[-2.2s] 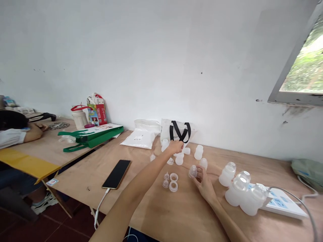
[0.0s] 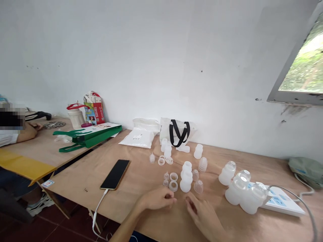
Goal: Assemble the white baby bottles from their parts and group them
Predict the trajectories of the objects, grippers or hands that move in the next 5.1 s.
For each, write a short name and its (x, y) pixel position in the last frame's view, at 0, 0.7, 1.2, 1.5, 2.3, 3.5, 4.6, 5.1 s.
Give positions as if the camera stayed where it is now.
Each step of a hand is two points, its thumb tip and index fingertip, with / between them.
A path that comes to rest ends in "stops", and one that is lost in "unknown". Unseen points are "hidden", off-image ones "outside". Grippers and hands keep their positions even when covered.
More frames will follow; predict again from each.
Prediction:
clear silicone nipple: (166, 183) (166, 183) (166, 183) (166, 183) (167, 181) (172, 181) (176, 182) (177, 186)
left hand: (175, 201)/(168, 206) (181, 199)/(177, 205) (180, 204)/(176, 208) (163, 188)/(164, 182) (171, 185)/(168, 184) (179, 184)/(171, 181) (177, 182)/(175, 183) (180, 192)/(175, 192)
right hand: (189, 203)/(186, 207) (186, 209)/(185, 213) (186, 209)/(185, 214) (183, 206)/(179, 197) (180, 195)/(177, 197) (178, 192)/(175, 177) (179, 191)/(175, 177) (180, 190)/(178, 182)

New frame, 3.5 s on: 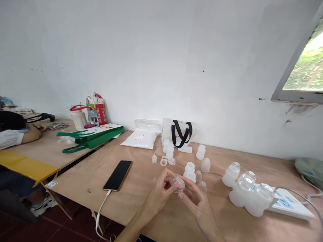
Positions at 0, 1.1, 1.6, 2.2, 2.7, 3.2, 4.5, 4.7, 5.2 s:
white baby bottle body: (189, 178) (189, 178) (189, 178) (189, 178) (189, 178) (189, 178) (186, 186) (185, 189) (179, 195)
white screw collar ring: (179, 184) (180, 185) (182, 189) (189, 191) (193, 192) (185, 187) (191, 180) (190, 183) (190, 192)
clear silicone nipple: (175, 182) (178, 183) (180, 187) (187, 190) (192, 191) (184, 185) (193, 180) (192, 183) (195, 191)
left hand: (182, 185)/(174, 182) (180, 183)/(178, 184) (183, 193)/(178, 193) (184, 195)/(180, 201) (186, 201)/(185, 199) (181, 184)/(180, 189) (190, 195)/(188, 178) (191, 199)/(189, 183) (188, 209)/(186, 180)
right hand: (181, 193)/(178, 177) (183, 192)/(178, 178) (183, 191)/(181, 183) (187, 190)/(188, 191) (190, 190)/(191, 191) (193, 186)/(182, 182) (199, 181)/(195, 181) (198, 184)/(194, 184) (201, 191)/(194, 190)

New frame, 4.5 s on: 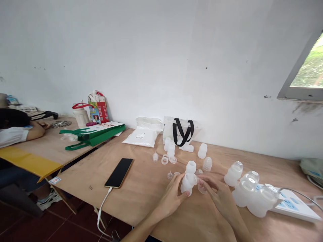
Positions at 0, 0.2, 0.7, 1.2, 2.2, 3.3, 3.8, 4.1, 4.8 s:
white baby bottle body: (187, 185) (186, 188) (180, 193) (174, 196) (172, 196) (179, 191) (186, 189) (189, 189) (188, 188)
white screw collar ring: (192, 179) (191, 182) (191, 191) (187, 194) (184, 197) (189, 189) (195, 181) (192, 180) (190, 178)
clear silicone nipple: (194, 179) (193, 181) (196, 190) (194, 193) (190, 197) (194, 188) hidden hidden hidden
left hand: (191, 194)/(189, 177) (192, 198)/(190, 182) (189, 208)/(187, 179) (182, 203)/(181, 187) (180, 211)/(177, 192) (188, 203)/(186, 186) (130, 162)/(123, 156) (129, 167)/(119, 159) (131, 162)/(117, 156)
right hand: (200, 180)/(196, 179) (199, 183)/(195, 182) (203, 190)/(196, 189) (193, 196)/(188, 186) (186, 199)/(183, 189) (186, 189)/(185, 184) (192, 182)/(196, 170) (192, 184)/(194, 170) (197, 182)/(198, 170)

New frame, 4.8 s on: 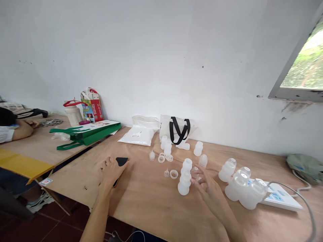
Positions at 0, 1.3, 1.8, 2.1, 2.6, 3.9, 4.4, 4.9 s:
white baby bottle body: (184, 185) (183, 188) (172, 184) (170, 184) (176, 187) hidden (249, 208) (249, 208)
clear dome bottle cap: hidden (200, 175) (193, 183) (193, 186) (195, 188) hidden hidden (259, 196)
white screw collar ring: (186, 175) (191, 180) (185, 183) (185, 185) (189, 187) hidden hidden (256, 200)
clear silicone nipple: hidden (194, 177) (191, 183) (191, 186) (194, 188) hidden hidden hidden
left hand: (127, 161)/(113, 155) (189, 198)/(186, 183) (178, 194)/(173, 179) (177, 195)/(172, 181) (183, 198)/(175, 182) (194, 213)/(193, 210) (194, 215)/(186, 214) (186, 207)/(188, 193)
right hand: (193, 178)/(194, 167) (204, 180)/(201, 169) (194, 189)/(190, 179) (196, 191)/(190, 180) (196, 192)/(191, 182) unknown

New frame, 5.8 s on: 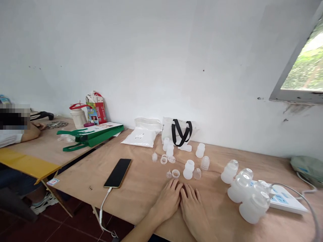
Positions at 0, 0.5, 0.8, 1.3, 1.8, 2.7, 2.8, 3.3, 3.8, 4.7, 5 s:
white screw collar ring: (176, 173) (176, 173) (176, 173) (176, 173) (176, 173) (176, 173) (176, 173) (176, 173) (176, 173) (179, 191) (184, 191)
clear silicone nipple: (169, 174) (169, 174) (169, 174) (169, 174) (169, 174) (169, 174) (169, 174) (169, 174) (169, 174) (169, 181) (172, 184)
left hand: (179, 195)/(184, 186) (180, 196)/(184, 187) (179, 196)/(184, 187) (179, 196)/(184, 187) (179, 195)/(184, 187) (175, 199)/(180, 192) (175, 196)/(179, 191) (170, 190)/(172, 175) (171, 188)/(173, 180) (168, 187)/(169, 184) (172, 187)/(175, 183)
right hand: (185, 199)/(179, 190) (187, 200)/(179, 189) (187, 200)/(179, 190) (185, 199)/(179, 190) (186, 199)/(179, 191) (187, 197)/(184, 190) (187, 197)/(184, 190) (190, 201)/(185, 190) (185, 201)/(181, 191) (184, 197)/(177, 193) (186, 194)/(180, 190)

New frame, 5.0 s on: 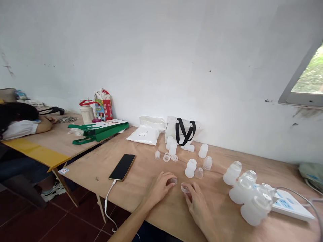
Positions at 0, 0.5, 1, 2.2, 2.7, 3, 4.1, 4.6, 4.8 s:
white screw collar ring: (185, 188) (181, 186) (183, 186) (184, 184) (183, 186) (184, 189) (187, 196) (186, 193) (184, 189)
clear silicone nipple: (174, 181) (179, 176) (180, 179) (183, 184) (183, 186) (183, 189) (186, 195) (186, 191) (183, 188)
left hand: (174, 184)/(177, 180) (180, 176)/(180, 174) (182, 180)/(183, 172) (186, 184)/(182, 177) (185, 185)/(184, 184) (186, 193)/(186, 191) (182, 197)/(186, 196) (182, 196)/(186, 195) (182, 190)/(186, 189)

